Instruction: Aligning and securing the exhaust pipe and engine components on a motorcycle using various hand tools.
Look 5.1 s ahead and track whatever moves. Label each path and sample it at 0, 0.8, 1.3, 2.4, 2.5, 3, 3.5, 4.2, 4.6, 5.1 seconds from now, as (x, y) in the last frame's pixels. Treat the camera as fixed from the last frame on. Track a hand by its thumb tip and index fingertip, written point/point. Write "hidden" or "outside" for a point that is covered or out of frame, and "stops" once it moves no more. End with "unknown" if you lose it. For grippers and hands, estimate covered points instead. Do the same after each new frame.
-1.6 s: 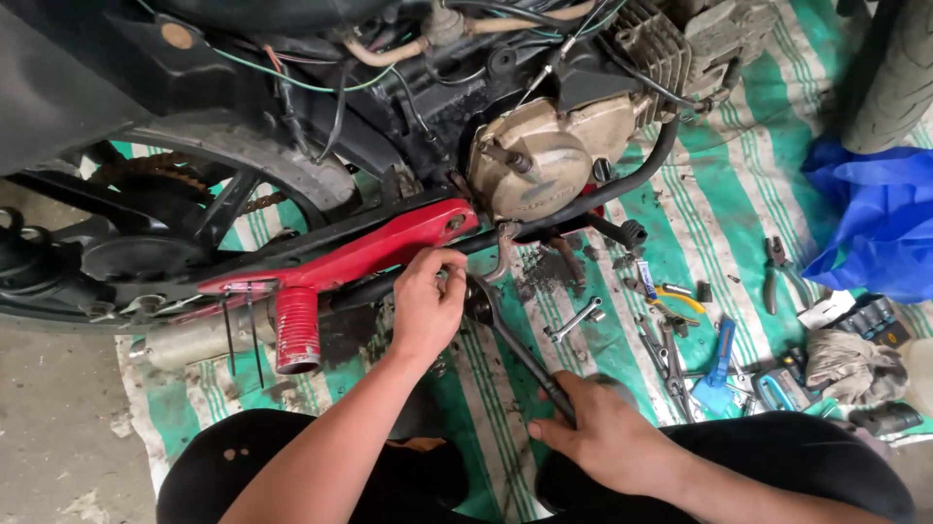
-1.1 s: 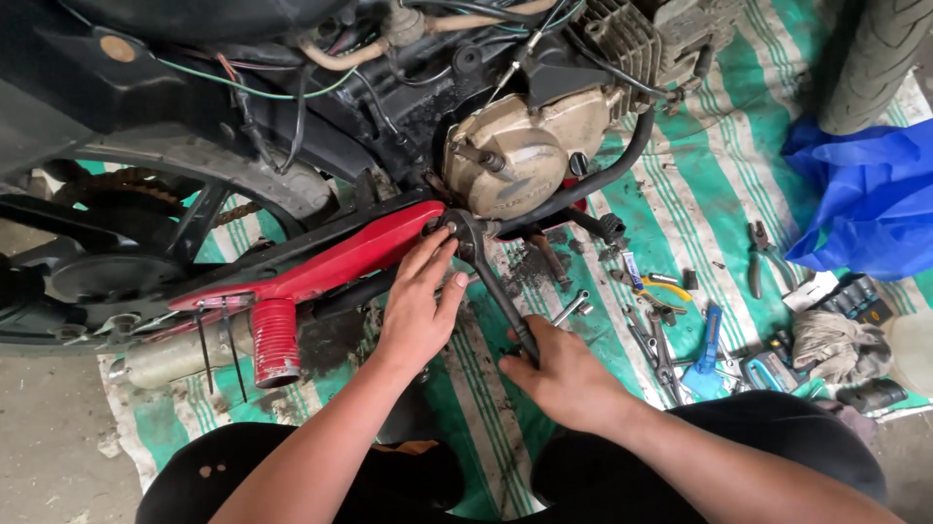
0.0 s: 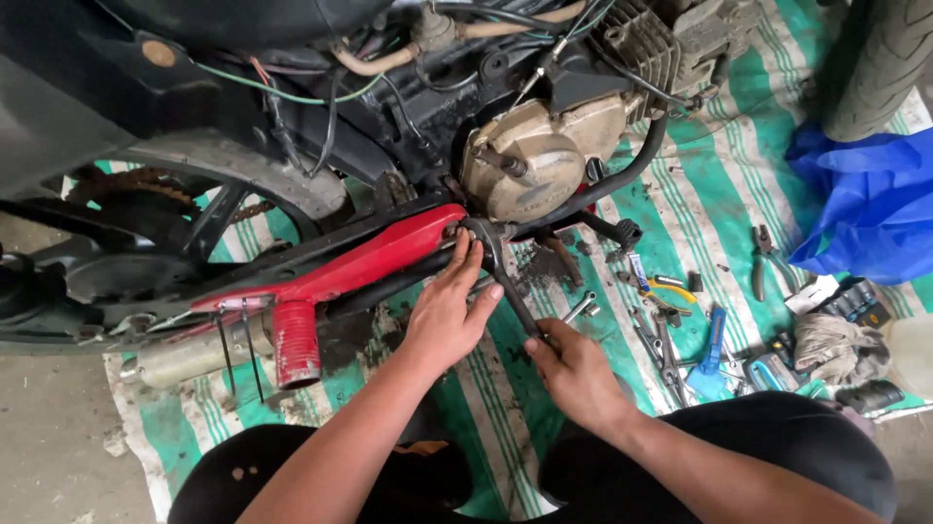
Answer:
black ratchet wrench: (513, 297) (515, 297) (531, 291) (503, 300) (516, 297) (546, 280) (542, 267) (540, 280) (540, 284) (527, 298)
left hand: (496, 288)/(477, 243) (505, 293)/(480, 241) (510, 298)/(482, 241) (510, 291)/(481, 241) (507, 287)/(479, 236) (488, 310)/(481, 234) (490, 305)/(480, 231) (492, 292)/(476, 236) (491, 299)/(482, 238) (492, 287)/(483, 240)
right hand: (534, 343)/(529, 336) (518, 339)/(524, 344) (561, 339)/(559, 326) (502, 344)/(513, 342) (530, 343)/(538, 342) (579, 311)/(579, 309) (600, 305)/(609, 314) (584, 319)/(601, 340) (584, 337)/(599, 339) (558, 361)/(568, 358)

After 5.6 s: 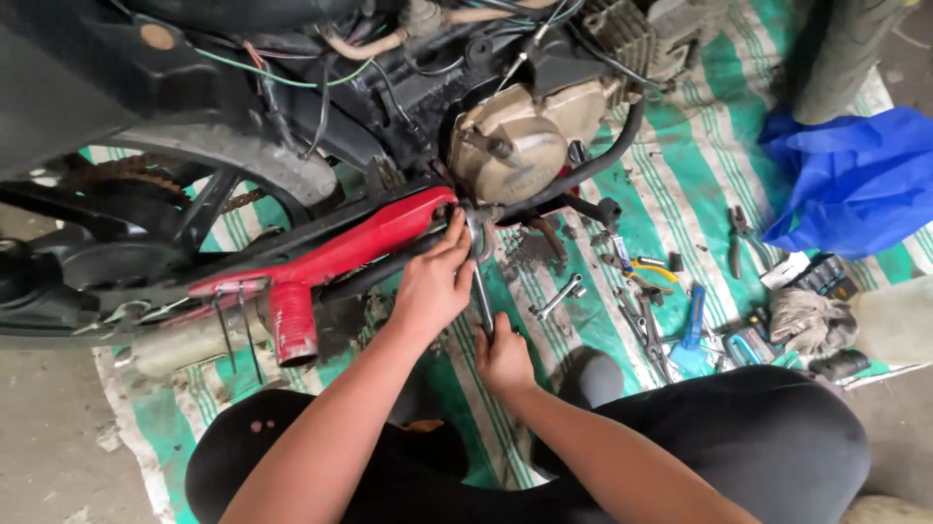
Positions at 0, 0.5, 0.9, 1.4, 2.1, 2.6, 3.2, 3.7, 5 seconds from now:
black ratchet wrench: (480, 288) (529, 253) (527, 252) (535, 235) (526, 265) (522, 275) (482, 295) (473, 285) (464, 301)
left hand: (468, 266)/(469, 232) (464, 266)/(462, 212) (476, 250)/(448, 243) (477, 244)/(453, 244) (452, 240)/(470, 251) (448, 243)/(466, 255) (449, 238)/(462, 253) (423, 216)/(441, 222) (424, 251)/(435, 232)
right hand: (478, 330)/(492, 331) (582, 290)/(571, 286) (575, 276)/(573, 284) (587, 263)/(598, 279) (570, 301)/(566, 292) (558, 314)/(568, 318) (488, 348)/(495, 345) (490, 359)/(492, 357) (496, 386)/(505, 378)

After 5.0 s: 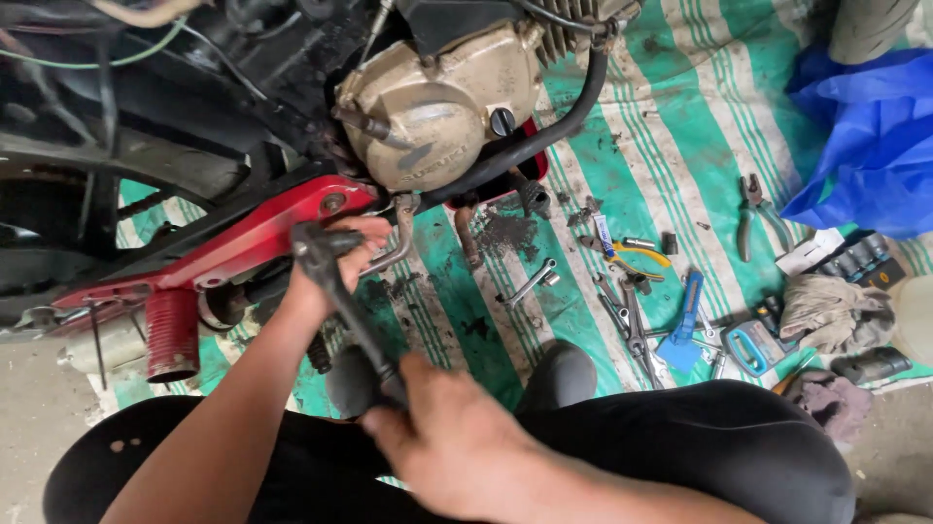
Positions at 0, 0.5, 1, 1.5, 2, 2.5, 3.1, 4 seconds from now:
black ratchet wrench: (357, 320) (427, 272) (473, 231) (470, 238) (462, 247) (468, 249) (455, 256) (440, 285)
left hand: (365, 247)/(379, 226) (362, 223)/(384, 241) (379, 224)/(409, 241) (386, 224)/(411, 239) (378, 217)/(410, 239) (381, 216)/(413, 237) (381, 234)/(416, 252) (379, 230)/(398, 244)
right hand: (384, 424)/(404, 411) (448, 343)/(463, 342) (520, 240)/(502, 225) (599, 221)/(587, 274) (567, 258)/(574, 309) (524, 259)/(496, 247) (497, 290)/(515, 298) (457, 354)/(470, 349)

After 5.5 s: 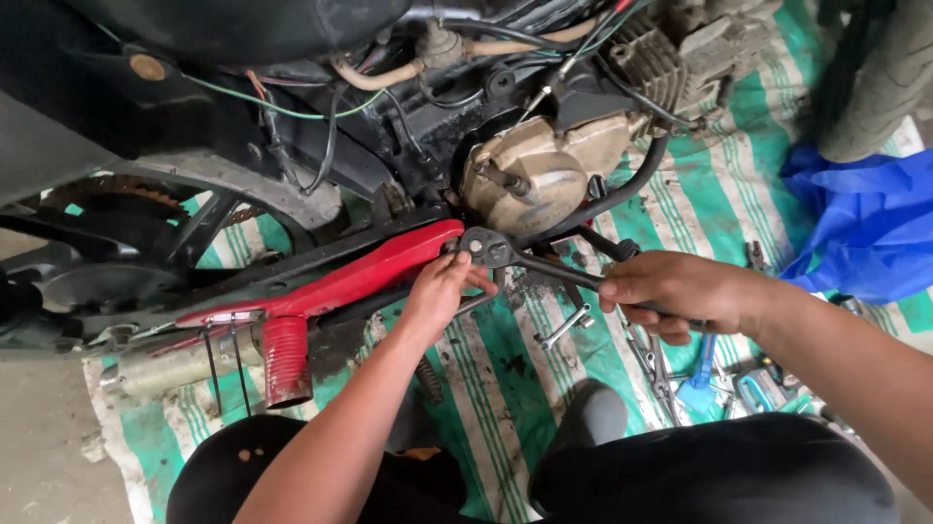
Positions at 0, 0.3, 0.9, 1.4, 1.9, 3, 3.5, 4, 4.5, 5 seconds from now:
black ratchet wrench: (566, 274) (544, 283) (536, 295) (504, 319) (485, 319) (525, 294) (493, 310) (508, 296) (486, 343) (427, 391)
left hand: (460, 252)/(486, 274) (464, 250)/(487, 276) (457, 246)/(475, 279) (462, 252)/(472, 265) (461, 253)/(471, 262) (460, 236)/(489, 266) (461, 239)/(473, 253) (447, 230)/(477, 247) (434, 234)/(477, 232) (494, 278)/(484, 224)
right hand: (601, 290)/(607, 313) (583, 315)/(585, 335) (572, 346)/(581, 350) (512, 374)/(515, 372) (472, 362)/(479, 361) (546, 342)/(560, 357) (492, 357)/(492, 359) (507, 360)/(513, 365) (495, 428)/(501, 423) (470, 494)/(471, 457)

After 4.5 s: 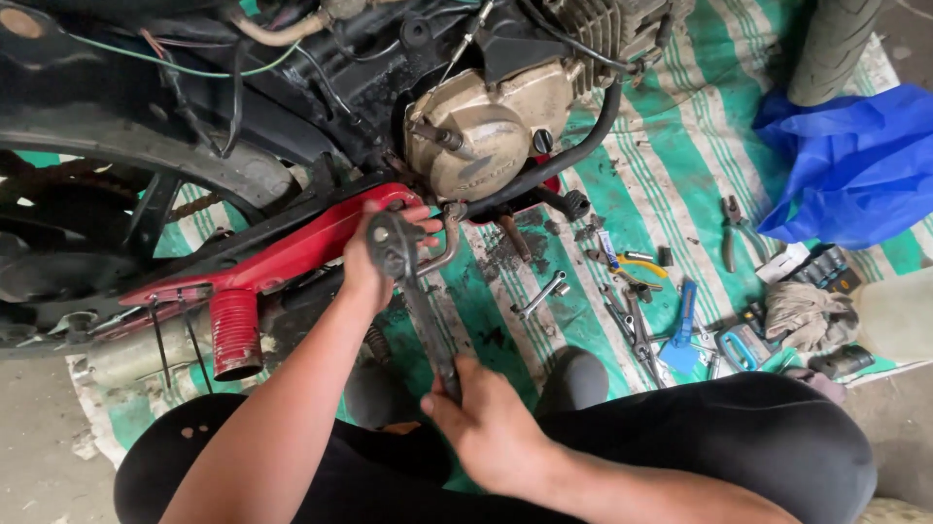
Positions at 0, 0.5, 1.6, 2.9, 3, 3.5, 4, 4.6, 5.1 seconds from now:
black ratchet wrench: (423, 319) (361, 370) (537, 201) (649, 193) (642, 190) (585, 183) (464, 271) (485, 258) (499, 195)
left hand: (377, 214)/(425, 212) (445, 257)/(432, 203) (425, 233)/(435, 215) (466, 230)/(426, 248) (457, 228)/(425, 242) (426, 259)/(397, 303) (411, 272)/(407, 241) (426, 280)/(407, 221) (432, 284)/(404, 214)
right hand: (433, 404)/(439, 398) (403, 471)/(407, 434) (540, 329)/(547, 319) (643, 239)/(641, 245) (636, 244)/(637, 251) (580, 267)/(592, 274) (482, 334)/(488, 336) (524, 308)/(533, 312) (548, 175)/(521, 189)

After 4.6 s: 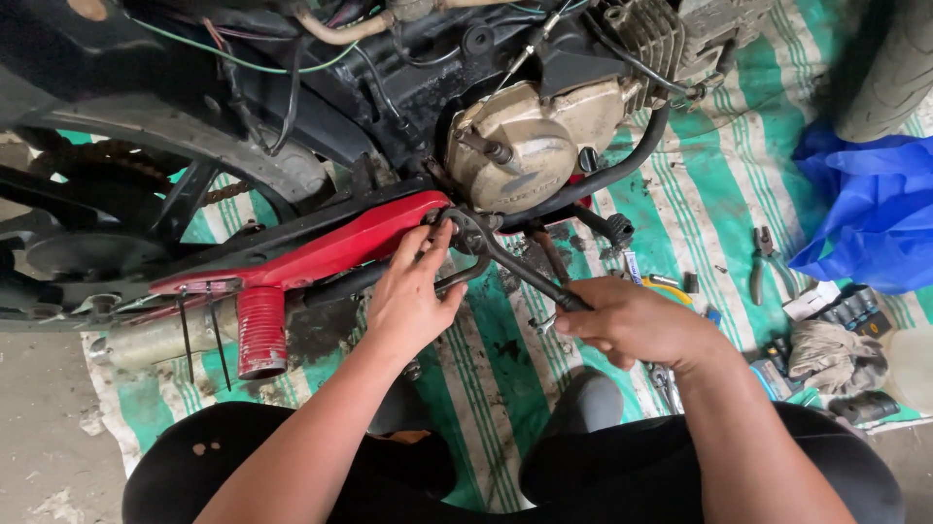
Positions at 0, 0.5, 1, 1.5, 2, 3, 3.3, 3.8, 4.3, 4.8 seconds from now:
black ratchet wrench: (523, 271) (546, 207) (532, 243) (528, 259) (529, 280) (464, 309) (458, 284) (509, 274) (487, 295) (464, 294)
left hand: (459, 287)/(443, 225) (464, 292)/(441, 218) (462, 252)/(444, 243) (449, 245)/(463, 259) (451, 249)/(466, 260) (446, 241)/(457, 257) (444, 224)/(453, 246) (445, 224)/(465, 243) (446, 226)/(459, 251) (452, 225)/(461, 254)
right hand: (562, 326)/(570, 330) (605, 193)/(571, 204) (590, 265)/(579, 278) (573, 290)/(589, 297) (570, 327)/(579, 332) (452, 352)/(464, 344) (446, 336)/(457, 333) (526, 354)/(540, 349) (490, 349)/(497, 352) (446, 334)/(456, 332)

